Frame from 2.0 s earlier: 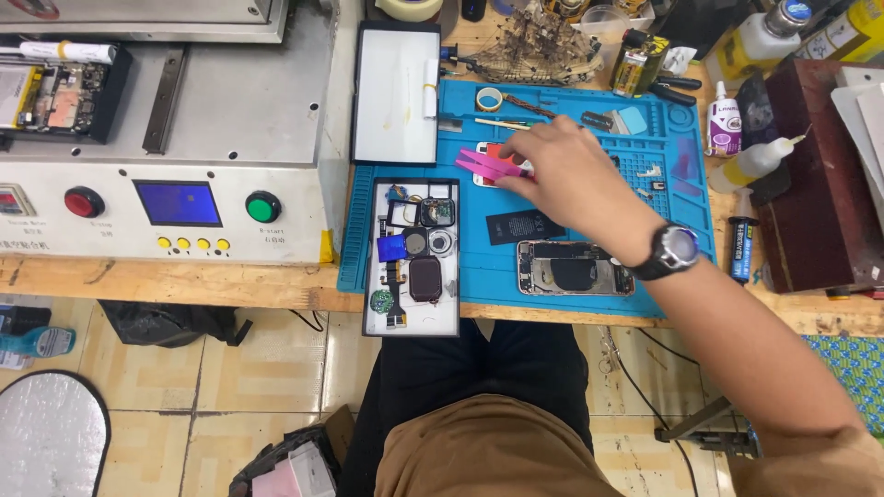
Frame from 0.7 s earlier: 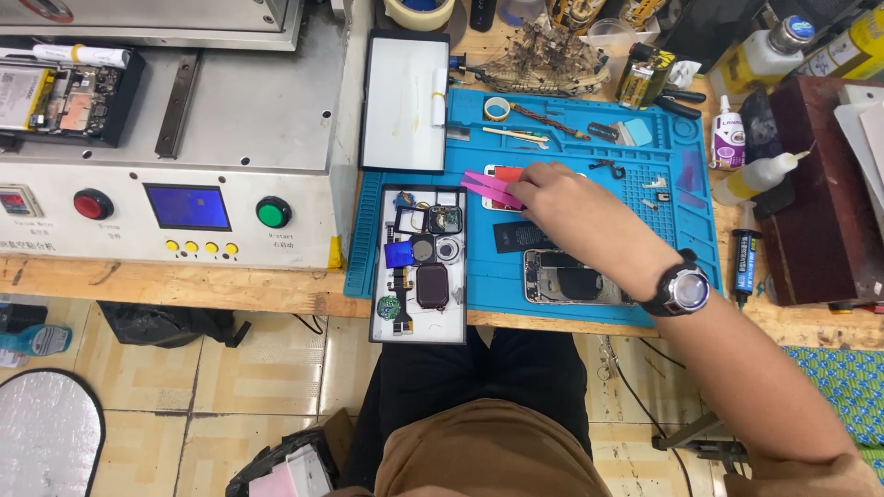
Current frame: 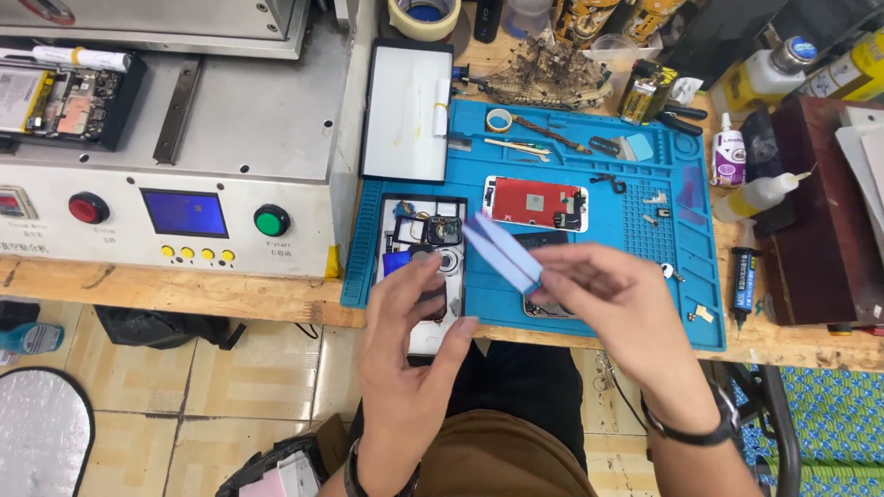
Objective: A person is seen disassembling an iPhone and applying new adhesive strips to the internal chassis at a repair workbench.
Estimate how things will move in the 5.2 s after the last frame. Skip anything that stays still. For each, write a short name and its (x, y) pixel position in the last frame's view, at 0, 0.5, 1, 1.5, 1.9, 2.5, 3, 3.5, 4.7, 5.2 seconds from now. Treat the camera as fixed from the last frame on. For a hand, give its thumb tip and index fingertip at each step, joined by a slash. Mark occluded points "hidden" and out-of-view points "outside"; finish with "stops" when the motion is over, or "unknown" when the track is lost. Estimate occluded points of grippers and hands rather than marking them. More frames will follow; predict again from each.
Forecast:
pink-backed battery adhesive strips: (503, 253) (498, 315) (558, 311) (572, 313) (574, 316) (574, 331) (571, 372) (570, 380) (588, 352) (588, 349)
left hand: (463, 322)/(439, 265) (487, 312)/(462, 257) (538, 358)/(520, 327) (519, 368)/(537, 346) (524, 372)/(532, 348) (516, 353)/(513, 321) (530, 353)/(521, 325) (530, 361)/(522, 334) (517, 368)/(520, 346) (510, 379)/(527, 363)
right hand: (542, 281)/(528, 252) (549, 342)/(528, 323) (555, 328)/(554, 322) (566, 329)/(561, 301) (566, 330)/(563, 311) (558, 347)/(564, 324) (538, 371)/(559, 364) (536, 374)/(552, 364) (571, 350)/(568, 332) (558, 368)/(565, 319)

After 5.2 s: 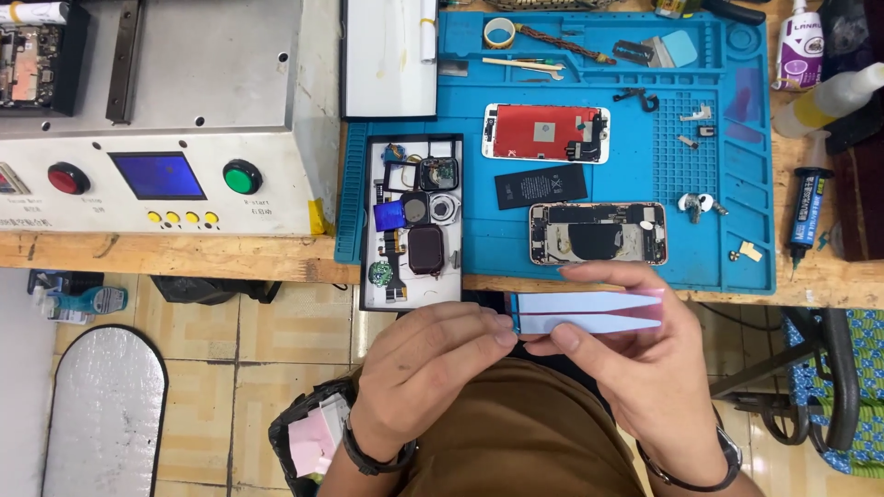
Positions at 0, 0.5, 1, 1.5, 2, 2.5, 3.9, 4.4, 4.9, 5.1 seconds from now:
pink-backed battery adhesive strips: (587, 312) (582, 295) (529, 347) (534, 356) (546, 335) (532, 325) (567, 314) (500, 334) (515, 334) (509, 327)
left hand: (489, 350)/(510, 331) (498, 339)/(505, 340) (519, 322)/(535, 286) (518, 322)/(533, 293) (507, 324)/(525, 327) (514, 328)/(527, 319) (338, 489)/(340, 491) (397, 404)/(383, 358) (452, 367)/(452, 323) (437, 358)/(433, 311)
right hand: (555, 332)/(567, 275) (555, 318)/(557, 281) (532, 357)/(510, 329) (553, 360)/(501, 364) (577, 333)/(519, 297) (582, 308)/(548, 294) (588, 292)/(581, 286) (560, 320)/(553, 325) (610, 318)/(571, 299) (576, 321)/(563, 300)

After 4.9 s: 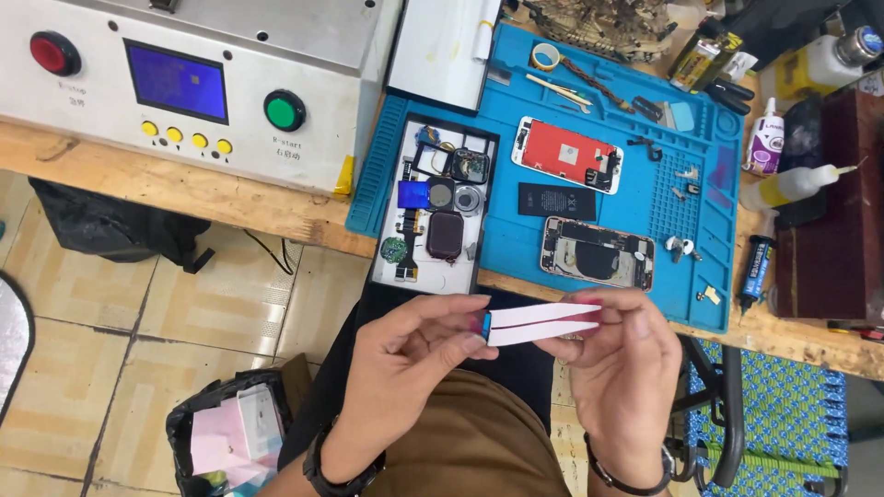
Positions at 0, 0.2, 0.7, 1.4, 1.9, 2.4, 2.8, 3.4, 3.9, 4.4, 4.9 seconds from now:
pink-backed battery adhesive strips: (543, 322) (538, 314) (556, 323) (554, 326) (549, 325) (550, 330) (549, 331) (551, 330) (549, 328) (543, 328) (533, 337)
left hand: (481, 344)/(485, 302) (471, 332)/(475, 286) (487, 361)/(493, 353) (499, 351)/(494, 331) (499, 347)/(490, 331) (496, 348)/(491, 332) (491, 348)/(489, 332) (490, 339)/(488, 328) (483, 328)/(489, 326) (461, 308)/(466, 307) (398, 308)/(401, 303)
right hand: (634, 318)/(591, 300) (595, 319)/(580, 300) (606, 317)/(596, 320) (607, 330)/(600, 329) (605, 327)/(596, 326) (605, 329)/(594, 332) (605, 331)/(595, 335) (605, 328)/(595, 332) (604, 323)/(593, 323) (599, 321)/(589, 324) (587, 324)/(580, 328)

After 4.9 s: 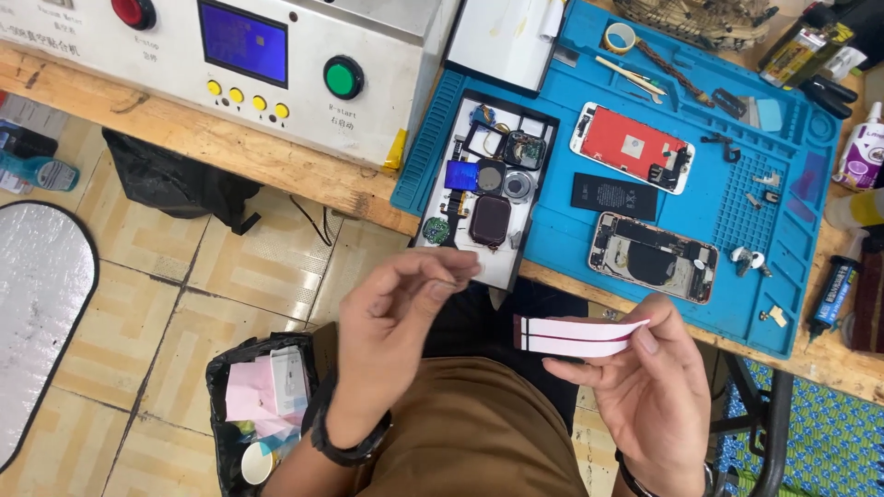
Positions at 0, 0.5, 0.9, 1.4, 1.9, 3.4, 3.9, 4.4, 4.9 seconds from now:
pink-backed battery adhesive strips: (579, 337) (555, 334) (543, 345) (573, 374) (565, 327) (674, 377) (627, 384) (622, 386) (621, 429)
black phone battery: (615, 196) (615, 196) (615, 196) (615, 196) (615, 196) (582, 199) (585, 199) (566, 214) (582, 337)
left hand: (444, 290)/(448, 285) (267, 404)/(258, 422) (259, 397)/(249, 405) (517, 388)/(534, 370) (534, 381)/(541, 372) (579, 211)/(587, 174) (591, 203)/(589, 189) (612, 254)/(631, 232) (628, 388)/(635, 384)
right hand: (640, 331)/(632, 334) (599, 327)/(594, 319) (586, 337)/(573, 346) (613, 365)/(587, 368) (667, 363)/(593, 319) (724, 438)/(729, 413) (677, 422)/(684, 386) (676, 419)/(684, 382) (676, 458)/(654, 417)

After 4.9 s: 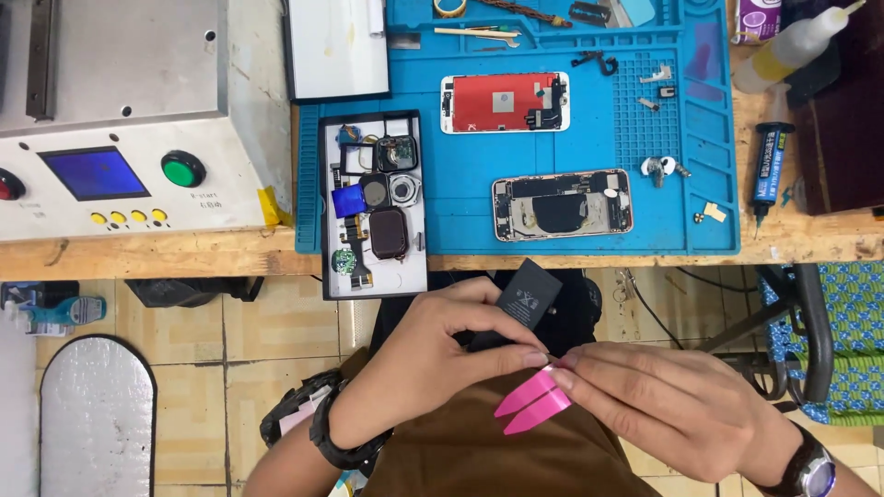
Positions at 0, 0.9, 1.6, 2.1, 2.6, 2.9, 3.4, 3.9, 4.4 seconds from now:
pink-backed battery adhesive strips: (536, 399) (553, 384) (588, 364) (674, 381) (658, 371) (628, 364) (614, 391) (654, 476) (652, 475)
black phone battery: (515, 306) (533, 323) (559, 322) (524, 288) (527, 279) (527, 280) (521, 288) (521, 294) (528, 305)
left hand: (536, 355)/(546, 348) (548, 369)/(549, 369) (568, 366)/(582, 348) (529, 319)/(493, 213) (537, 310)/(527, 225) (534, 309)/(526, 223) (526, 315)/(524, 227) (525, 322)/(518, 229) (530, 337)/(535, 246)
right hand: (593, 410)/(562, 378) (610, 413)/(569, 375) (604, 370)/(594, 349) (732, 408)/(720, 383) (738, 388)/(724, 369) (712, 361)/(692, 343) (707, 390)/(676, 379) (742, 445)/(714, 446) (735, 450)/(703, 439)

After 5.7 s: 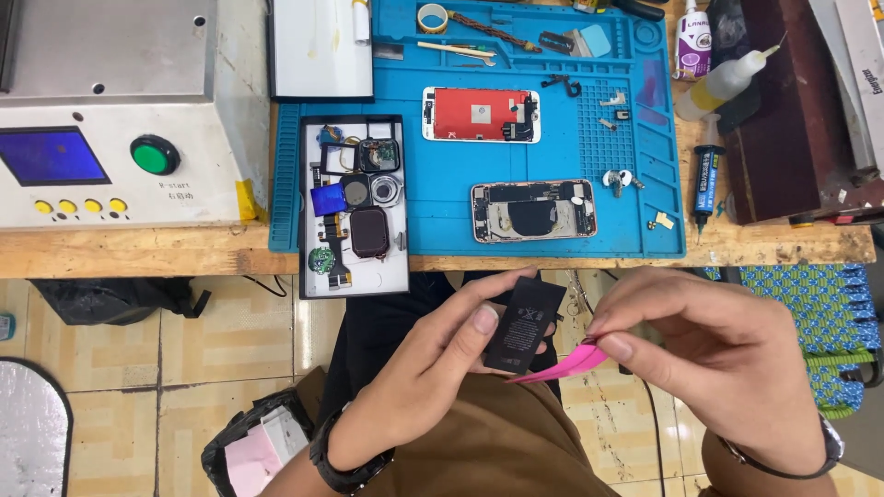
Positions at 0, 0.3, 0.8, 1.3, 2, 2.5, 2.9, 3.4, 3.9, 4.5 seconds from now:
pink-backed battery adhesive strips: (566, 364) (571, 409) (554, 373) (578, 400) (587, 422) (554, 358) (546, 350) (550, 353) (562, 389) (637, 364)
black phone battery: (525, 326) (520, 326) (527, 335) (511, 316) (520, 340) (530, 343) (524, 336) (529, 336) (535, 339) (556, 291)
left hand: (490, 310)/(527, 269) (473, 304)/(526, 271) (467, 309)/(531, 276) (505, 340)/(523, 273) (514, 348)/(538, 314) (493, 307)/(545, 316) (494, 303)/(541, 309) (495, 303)/(544, 312) (506, 306)/(551, 316) (547, 301)/(539, 292)
right hand: (605, 344)/(598, 335) (611, 372)/(602, 361) (591, 344)/(576, 333) (617, 364)/(607, 357) (624, 380)/(613, 372) (589, 327)/(578, 312) (577, 314)/(567, 302) (581, 325)/(572, 313) (597, 353)/(587, 341) (674, 335)/(663, 325)

